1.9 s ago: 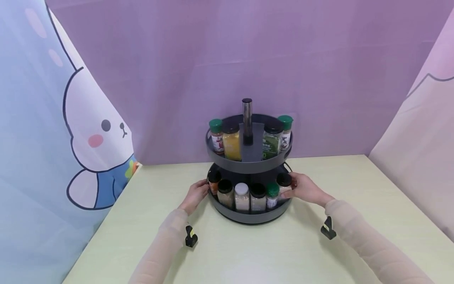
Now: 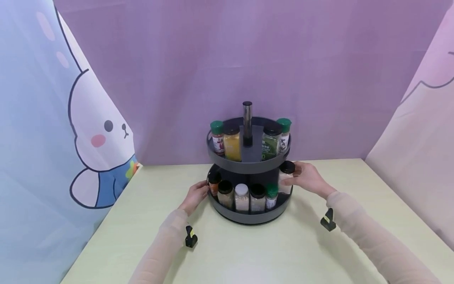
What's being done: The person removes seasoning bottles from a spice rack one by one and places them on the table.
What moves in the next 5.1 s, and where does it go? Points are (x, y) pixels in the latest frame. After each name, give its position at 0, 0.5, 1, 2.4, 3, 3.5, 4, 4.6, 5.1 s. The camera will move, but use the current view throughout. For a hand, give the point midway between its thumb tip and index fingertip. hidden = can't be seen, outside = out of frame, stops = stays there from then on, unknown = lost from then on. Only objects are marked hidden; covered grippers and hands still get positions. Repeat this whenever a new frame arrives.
black-lidded jar of pale seasoning: (286, 177) (289, 174) (296, 171) (316, 171) (321, 174) (322, 175) (324, 179) stops
right hand: (283, 174) (287, 171) (294, 168) (314, 168) (319, 171) (320, 174) (322, 177) stops

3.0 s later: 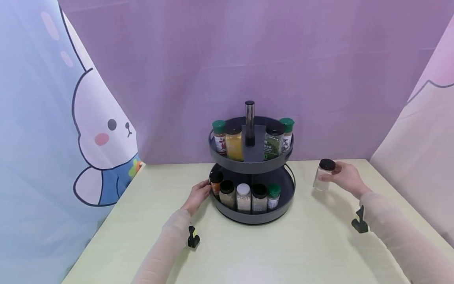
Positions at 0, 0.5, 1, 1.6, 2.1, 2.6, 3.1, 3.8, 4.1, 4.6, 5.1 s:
black-lidded jar of pale seasoning: (324, 174) (325, 176) (327, 180) (329, 181) stops
right hand: (322, 172) (324, 174) (325, 178) (327, 179) (328, 180) (329, 180) (329, 180) (329, 179) (329, 174) (329, 163) (313, 163)

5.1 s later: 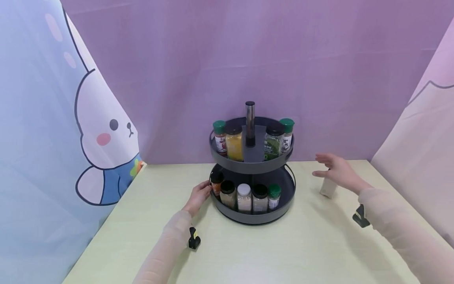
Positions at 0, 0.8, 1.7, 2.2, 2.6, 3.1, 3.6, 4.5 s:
small green-lidded seasoning bottle: (274, 196) (274, 196) (274, 196) (274, 196) (275, 196) (275, 196) (275, 195) (284, 185)
right hand: (314, 163) (284, 181) (269, 196) (268, 199) (267, 199) (267, 201) (268, 200) (279, 187)

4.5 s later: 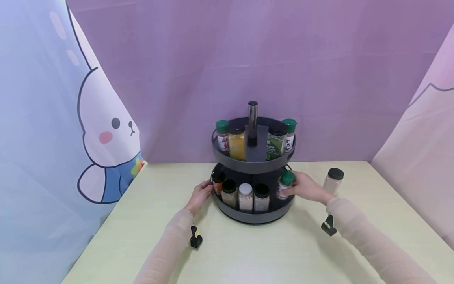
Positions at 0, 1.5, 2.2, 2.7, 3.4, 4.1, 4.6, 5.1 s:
small green-lidded seasoning bottle: (285, 185) (318, 184) (335, 191) (343, 194) (349, 195) stops
right hand: (280, 187) (312, 185) (330, 192) (337, 196) (342, 196) stops

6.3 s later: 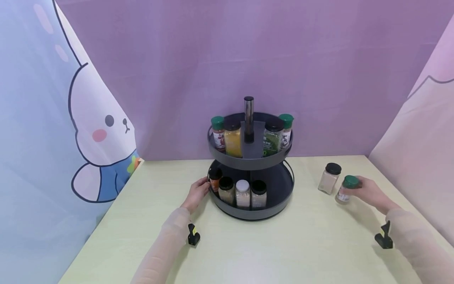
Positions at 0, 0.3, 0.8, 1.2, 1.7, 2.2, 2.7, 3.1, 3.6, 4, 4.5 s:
right hand: (343, 186) (343, 180) (346, 170) (341, 165) (318, 166) (295, 173) (272, 181) (263, 188) (258, 193) (255, 196) (253, 192)

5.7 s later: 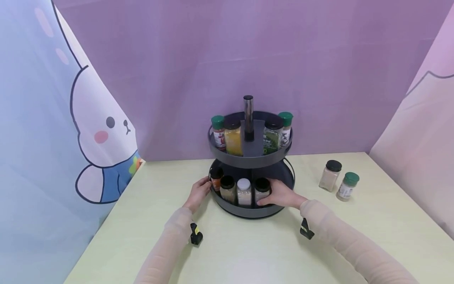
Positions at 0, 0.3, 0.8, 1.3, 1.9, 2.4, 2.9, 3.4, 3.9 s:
black-lidded jar of gray seasoning: (262, 192) (264, 189) (269, 183) (282, 178) (298, 175) (307, 176) (315, 179) (319, 183) (325, 187)
right hand: (256, 189) (258, 185) (263, 179) (275, 176) (291, 175) (300, 178) (309, 181) (314, 185) (319, 189)

